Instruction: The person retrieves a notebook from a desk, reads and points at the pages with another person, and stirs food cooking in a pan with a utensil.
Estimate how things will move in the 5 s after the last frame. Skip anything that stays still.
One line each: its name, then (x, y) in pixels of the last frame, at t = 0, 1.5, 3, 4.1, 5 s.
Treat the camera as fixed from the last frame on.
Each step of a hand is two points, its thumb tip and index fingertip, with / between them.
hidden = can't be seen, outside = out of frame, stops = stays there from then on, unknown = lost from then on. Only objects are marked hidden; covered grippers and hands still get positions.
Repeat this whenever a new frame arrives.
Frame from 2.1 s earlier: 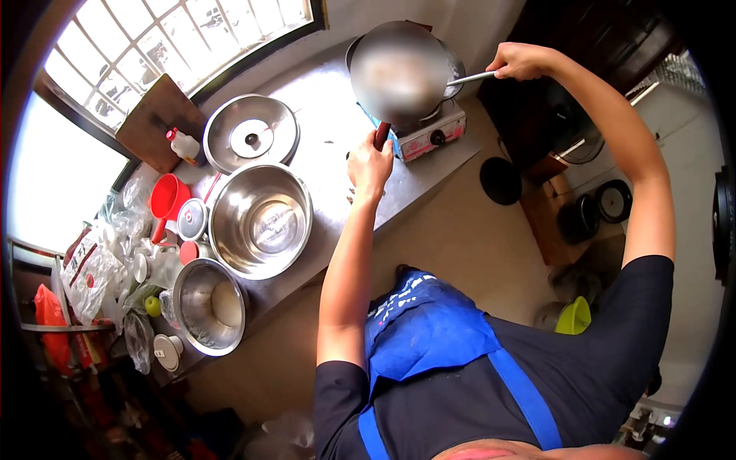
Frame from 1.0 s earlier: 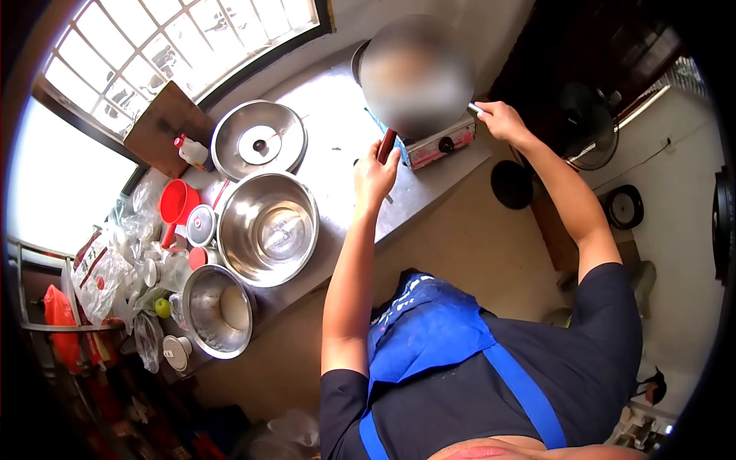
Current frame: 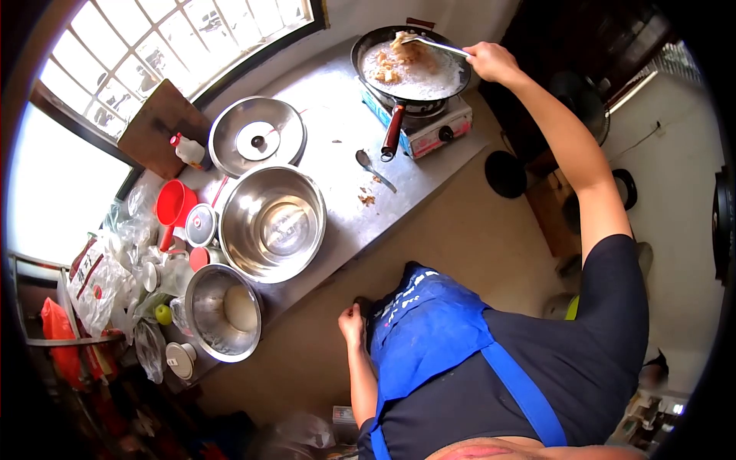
long metal spatula: (435, 44) (430, 60) (455, 86) (466, 75) (469, 76)
right hand: (470, 58)/(468, 51) (468, 72)/(461, 64) (491, 104)/(486, 95) (501, 90)/(495, 86) (513, 94)/(504, 82)

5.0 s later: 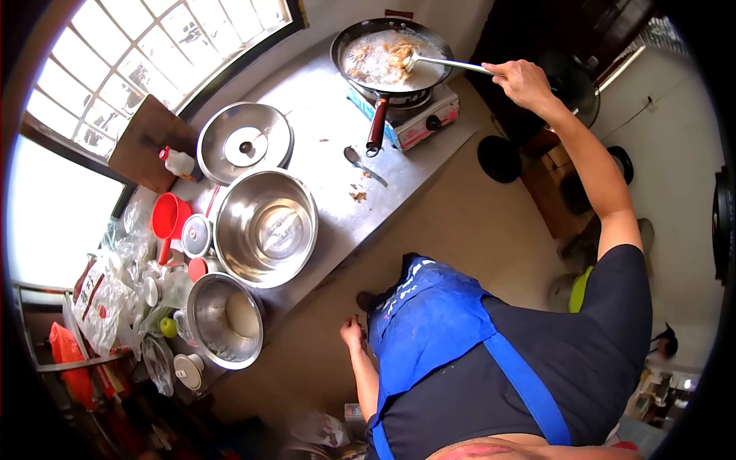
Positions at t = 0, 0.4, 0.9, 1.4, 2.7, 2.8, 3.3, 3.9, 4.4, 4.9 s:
long metal spatula: (450, 63) (456, 71) (439, 76) (458, 56) (457, 81) (453, 79) (438, 78) (457, 64) (421, 57) (457, 67)
right hand: (496, 77)/(486, 66) (495, 84)/(489, 75) (466, 88)/(463, 82) (497, 73)/(489, 70) (497, 96)/(493, 88) (490, 95)/(485, 87) (461, 90)/(461, 89) (495, 84)/(489, 79) (454, 75)/(451, 68) (498, 86)/(492, 77)

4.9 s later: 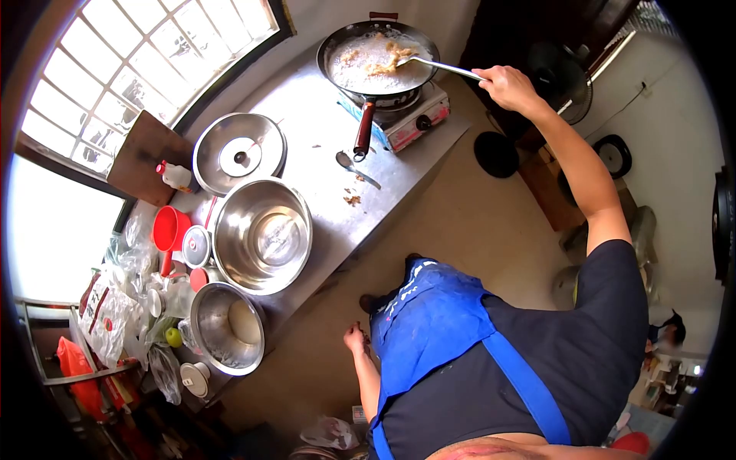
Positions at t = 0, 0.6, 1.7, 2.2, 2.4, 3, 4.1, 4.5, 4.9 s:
long metal spatula: (440, 66) (441, 76) (443, 80) (435, 78) (432, 83) (438, 82) hidden hidden hidden
crumpled white tissue: hidden hidden hidden hidden hidden hidden (455, 306) (580, 375) (571, 407)
left hand: (355, 321)/(359, 322) (353, 321)/(357, 321) (355, 333)/(359, 334) (364, 346)/(368, 348) (365, 342)/(369, 345) (364, 348)/(367, 350) (464, 298)/(455, 301) (577, 380)/(589, 377) (579, 378)/(581, 373)
right hand: (483, 81)/(476, 72) (481, 88)/(475, 80) (481, 104)/(477, 93) (475, 96)/(469, 85) (464, 98)/(460, 89) (478, 102)/(477, 83) (554, 367)/(555, 366) (580, 377)/(570, 373) (574, 408)/(572, 405)

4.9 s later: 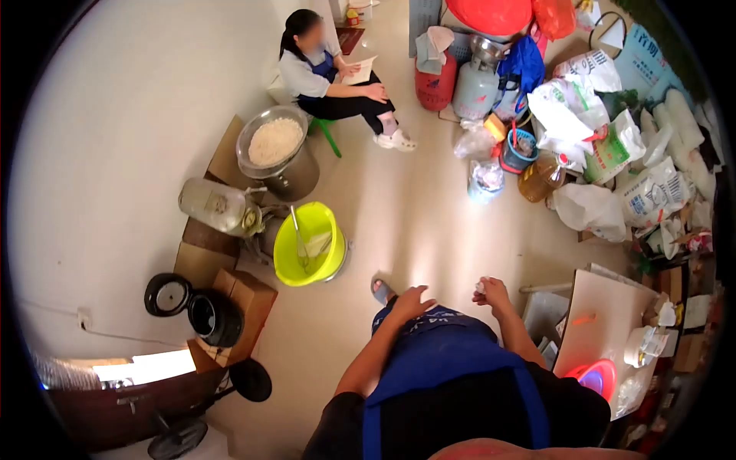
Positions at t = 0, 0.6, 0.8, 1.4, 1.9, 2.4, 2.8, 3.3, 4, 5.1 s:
crumpled white tissue: (480, 287) (461, 226) (465, 207) hidden hidden hidden hidden hidden hidden hidden
left hand: (434, 300)/(424, 283) (326, 193)/(338, 210) (325, 165)/(336, 180) (351, 96)/(347, 101) (350, 75)/(355, 71) (356, 78)/(363, 69) (354, 75)/(362, 66) stops
right hand: (481, 278)/(475, 285) (458, 217)/(457, 227) (462, 194)/(458, 197) (420, 173)/(419, 176) (359, 161)/(359, 166) (352, 159)/(351, 167) (349, 160)/(348, 168) (350, 158)/(350, 166) (344, 150)/(345, 159) unknown

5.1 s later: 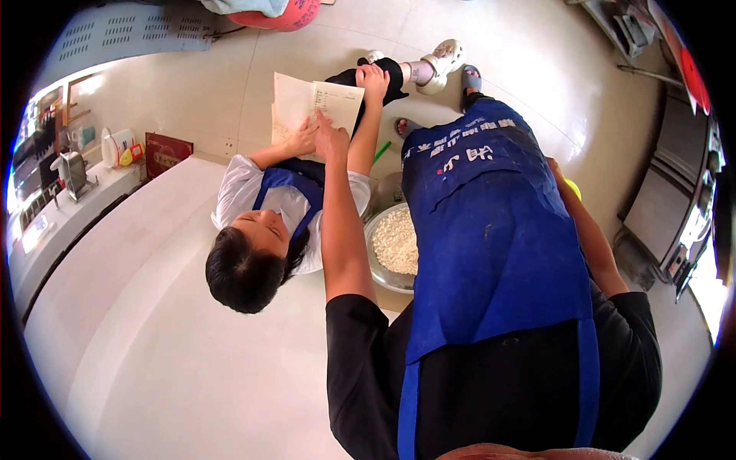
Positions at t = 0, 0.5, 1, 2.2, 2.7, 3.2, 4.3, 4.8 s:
left hand: (337, 130)/(314, 108) (339, 132)/(317, 112) (339, 132)/(318, 115) (343, 132)/(320, 113) (346, 124)/(321, 103) (336, 122)/(325, 100) (351, 131)/(325, 103) (354, 130)/(326, 103)

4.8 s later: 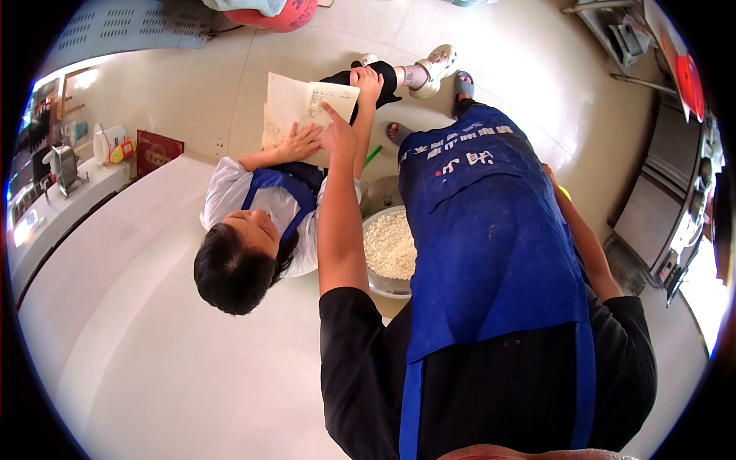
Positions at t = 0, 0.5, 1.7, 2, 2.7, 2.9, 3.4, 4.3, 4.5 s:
crumpled white tissue: hidden hidden hidden hidden hidden hidden hidden (631, 142) (662, 134)
left hand: (346, 131)/(319, 104) (346, 138)/(321, 108) (339, 136)/(315, 113) (340, 140)/(314, 114) (332, 136)/(314, 113) (331, 138)/(313, 112) (410, 119)/(408, 118) (648, 129)/(648, 113) (666, 142)/(664, 132)

